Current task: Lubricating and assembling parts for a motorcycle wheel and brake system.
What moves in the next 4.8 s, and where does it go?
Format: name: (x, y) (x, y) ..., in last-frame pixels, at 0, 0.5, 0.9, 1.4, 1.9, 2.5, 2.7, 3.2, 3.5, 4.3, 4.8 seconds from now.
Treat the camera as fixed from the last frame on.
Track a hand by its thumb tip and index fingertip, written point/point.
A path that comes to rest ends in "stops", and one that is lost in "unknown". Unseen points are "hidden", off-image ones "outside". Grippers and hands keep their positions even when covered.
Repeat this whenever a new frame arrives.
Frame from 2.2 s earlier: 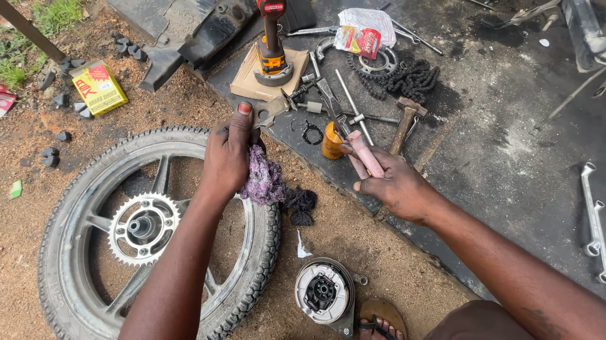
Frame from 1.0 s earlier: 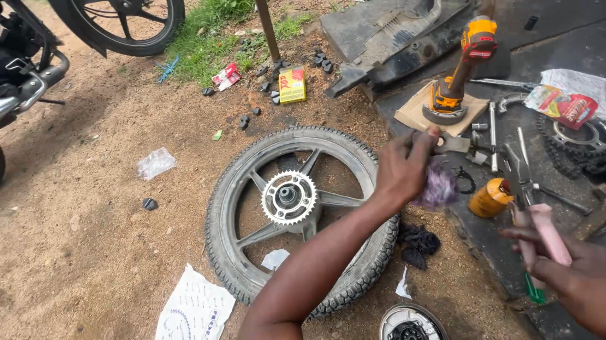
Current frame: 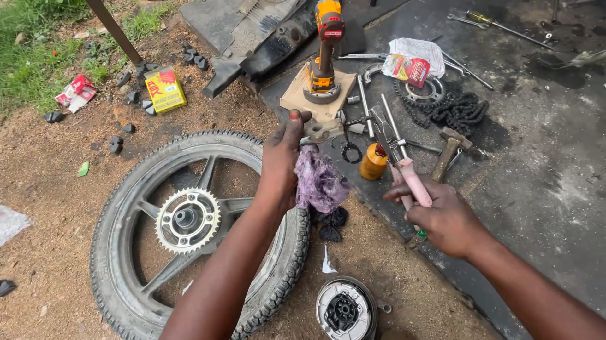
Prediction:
pink-handled pliers: (400, 167) (403, 162) (400, 167) (401, 162) (407, 160) (406, 163) (407, 158) (402, 160) (406, 157) (399, 165) (408, 156)
metal chain adjuster with threaded bolt: (326, 129) (337, 127) (332, 126) (327, 111) (336, 120) (331, 120) (336, 122) (364, 157) (378, 154) (311, 130) (333, 122)
purple rag: (320, 181) (328, 184) (321, 179) (314, 171) (322, 184) (321, 185) (322, 195) (299, 133) (315, 157) (313, 173) (326, 180)
left hand: (300, 118)/(314, 121) (327, 132)/(315, 110) (319, 121)/(312, 111) (316, 119)/(305, 96) (311, 114)/(316, 124) (312, 115)/(319, 121) (318, 122)/(316, 148) (346, 161)/(346, 123) (357, 188)/(373, 166) (290, 122)/(301, 120) (318, 127)/(321, 124)
right hand: (411, 217)/(394, 195) (415, 214)/(397, 192) (413, 214)/(393, 196) (413, 214)/(393, 198) (418, 210)/(399, 196) (416, 205)/(401, 190) (416, 204)/(401, 187) (417, 208)/(396, 195) (414, 208)/(394, 193) (416, 197)/(405, 175) (417, 202)/(402, 186)

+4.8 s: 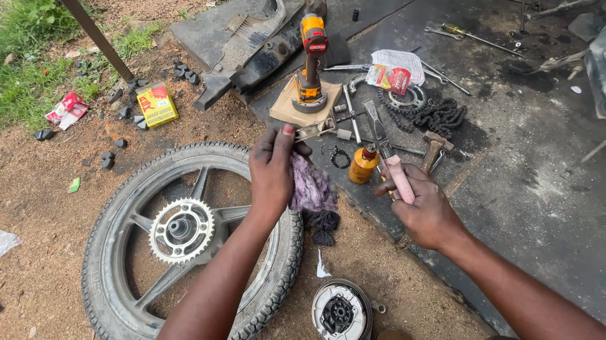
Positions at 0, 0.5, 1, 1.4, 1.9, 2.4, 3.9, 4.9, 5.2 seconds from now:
pink-handled pliers: (389, 161) (379, 170) (379, 170) (383, 169) (384, 169) (381, 171) hidden (380, 167) (379, 168)
metal chain adjuster with threaded bolt: (315, 129) (305, 125) (304, 129) (306, 130) (312, 131) (297, 126) hidden (316, 128) (321, 134)
purple rag: (311, 186) (304, 176) (297, 178) (304, 188) (304, 185) (299, 184) hidden (305, 173) (301, 180)
left hand: (300, 134)/(304, 131) (284, 122)/(283, 114) (278, 128)/(279, 115) (295, 128)/(295, 134) (296, 133)/(296, 128) (267, 119)/(280, 138) (364, 167)/(353, 145) (297, 127)/(290, 105) (292, 115)/(297, 123)
right hand: (400, 204)/(385, 190) (392, 214)/(376, 197) (393, 214)/(378, 190) (398, 213)/(380, 198) (398, 213)/(381, 201) (379, 213)/(382, 166) (313, 199)/(295, 178) (393, 216)/(372, 171) (394, 216)/(369, 192)

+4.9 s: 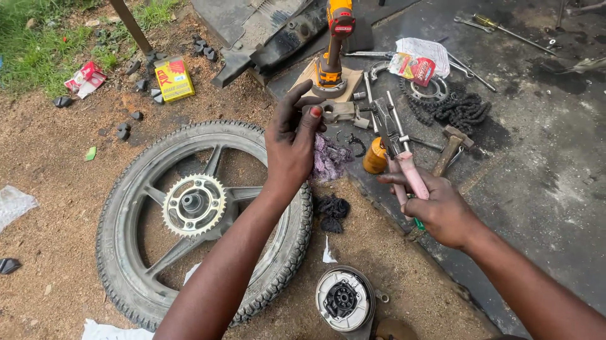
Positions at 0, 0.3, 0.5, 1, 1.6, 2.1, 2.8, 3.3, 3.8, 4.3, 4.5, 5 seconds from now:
metal chain adjuster with threaded bolt: (336, 111) (339, 119) (356, 118) (341, 104) (340, 111) (355, 121) (377, 146) (370, 145) (365, 139) (334, 121) (336, 123) (341, 123)
purple rag: (329, 158) (322, 164) (334, 171) (332, 172) (324, 164) (332, 183) (310, 210) (305, 210) (298, 210) stops
left hand: (316, 109)/(309, 84) (311, 96)/(315, 105) (356, 145)/(351, 106) (331, 121)/(314, 82) (332, 123)/(331, 93) (342, 129)/(331, 118) (322, 183)/(308, 181) (318, 188)/(291, 169) (371, 168)/(362, 135) (312, 118)/(323, 119) (315, 119)/(325, 120) (332, 136)/(323, 109)
right hand: (408, 210)/(389, 162) (409, 211)/(383, 183) (413, 206)/(391, 180) (412, 207)/(386, 182) (412, 210)/(387, 186) (411, 206)/(390, 187) (411, 202)/(397, 179) (405, 202)/(388, 180) (403, 208)/(384, 189) (394, 205)/(395, 176) (393, 207)/(395, 182) (401, 215)/(383, 178)

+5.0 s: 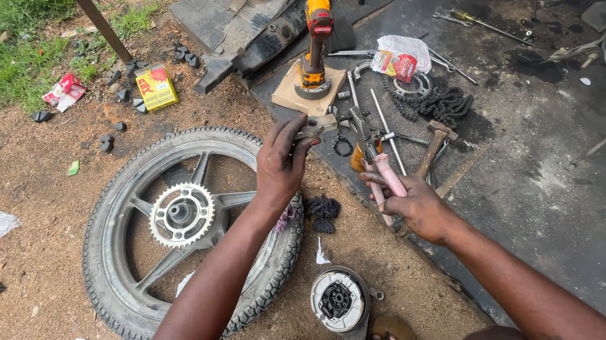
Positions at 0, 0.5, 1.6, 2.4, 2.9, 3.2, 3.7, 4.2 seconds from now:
metal chain adjuster with threaded bolt: (320, 125) (310, 124) (321, 119) (316, 133) (301, 126) (312, 121) (314, 129) (323, 127)
left hand: (312, 138)/(300, 112) (309, 136)/(292, 117) (294, 113)/(297, 124) (312, 122)/(303, 108) (267, 108)/(282, 140) (292, 125)/(288, 114) (281, 119)/(289, 130) (320, 132)/(301, 121)
right hand: (386, 212)/(366, 176) (384, 213)/(364, 179) (386, 210)/(368, 180) (384, 213)/(365, 189) (382, 220)/(361, 201) (384, 212)/(366, 201) (385, 211)/(369, 197) (388, 208)/(371, 194)

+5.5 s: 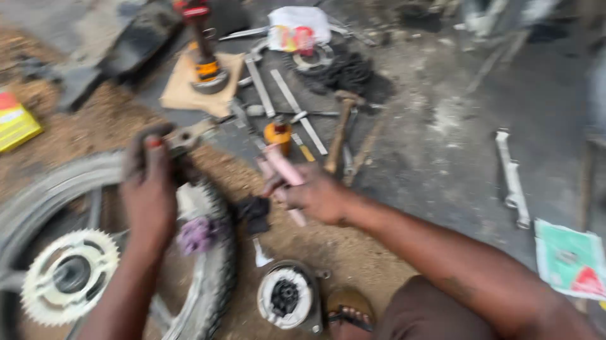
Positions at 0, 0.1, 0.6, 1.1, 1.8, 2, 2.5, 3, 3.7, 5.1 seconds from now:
pink-handled pliers: (269, 159) (250, 160) (268, 154) (256, 152) (262, 157) (263, 159) (224, 180) (261, 160) (263, 155) (274, 139)
metal chain adjuster with threaded bolt: (191, 136) (167, 138) (194, 122) (181, 130) (174, 139) (185, 141) (177, 141) (169, 142) (175, 145) (231, 166)
left hand: (159, 140)/(172, 130) (194, 160)/(178, 126) (176, 148)/(153, 117) (147, 138)/(139, 132) (167, 149)/(159, 142) (155, 138)/(179, 152) (270, 118)/(275, 137) (171, 156)/(155, 133) (144, 139)/(165, 164) (211, 153)/(202, 173)
right hand: (280, 199)/(270, 192) (258, 202)/(246, 198) (277, 198)/(266, 193) (279, 196)/(263, 191) (289, 200)/(271, 195) (289, 200)/(273, 195) (245, 223)/(236, 222) (287, 201)/(267, 194) (289, 202)/(266, 172) (278, 176)/(273, 137)

